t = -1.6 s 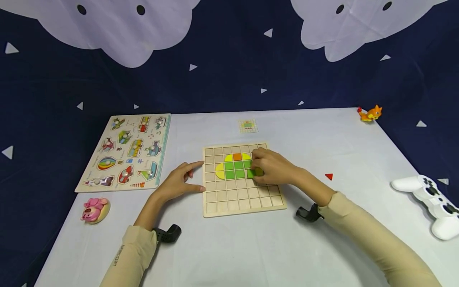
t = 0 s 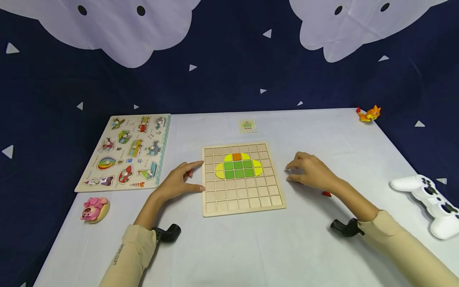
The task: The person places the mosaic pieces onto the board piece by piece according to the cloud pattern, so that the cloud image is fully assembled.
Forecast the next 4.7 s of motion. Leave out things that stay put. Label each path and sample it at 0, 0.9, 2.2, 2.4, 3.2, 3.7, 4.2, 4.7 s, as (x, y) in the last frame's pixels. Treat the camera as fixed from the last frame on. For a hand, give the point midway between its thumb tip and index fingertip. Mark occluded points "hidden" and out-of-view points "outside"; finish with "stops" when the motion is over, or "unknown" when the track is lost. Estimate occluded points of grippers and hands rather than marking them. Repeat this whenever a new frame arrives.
red triangle tile: hidden (301, 180) (246, 180) (238, 183) (230, 185) stops
right hand: (288, 175) (303, 181) (246, 182) (239, 184) (231, 187) (232, 187) (249, 184) (292, 174)

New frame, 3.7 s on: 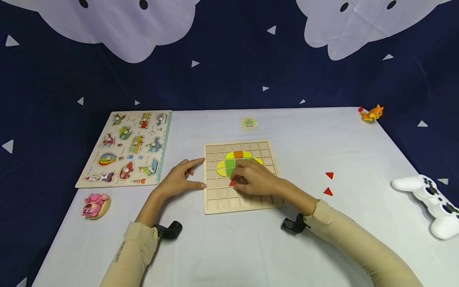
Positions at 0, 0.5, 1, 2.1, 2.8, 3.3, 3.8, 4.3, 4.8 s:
red triangle tile: (330, 175) (330, 175) (330, 175) (330, 175) (329, 174) (304, 171) (273, 172) (251, 179) (242, 183)
right hand: (233, 185) (251, 182) (294, 173) (332, 174) (331, 176) (307, 173) (276, 175) (252, 180) (244, 182)

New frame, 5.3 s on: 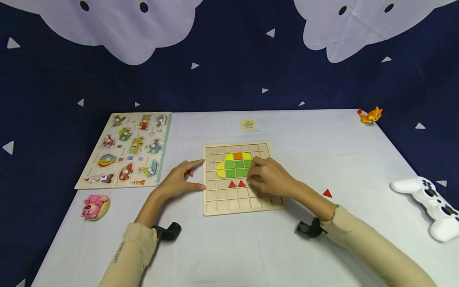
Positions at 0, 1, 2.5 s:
red triangle tile: (327, 193) (327, 193) (311, 187)
right hand: (250, 182) (315, 192) (315, 189)

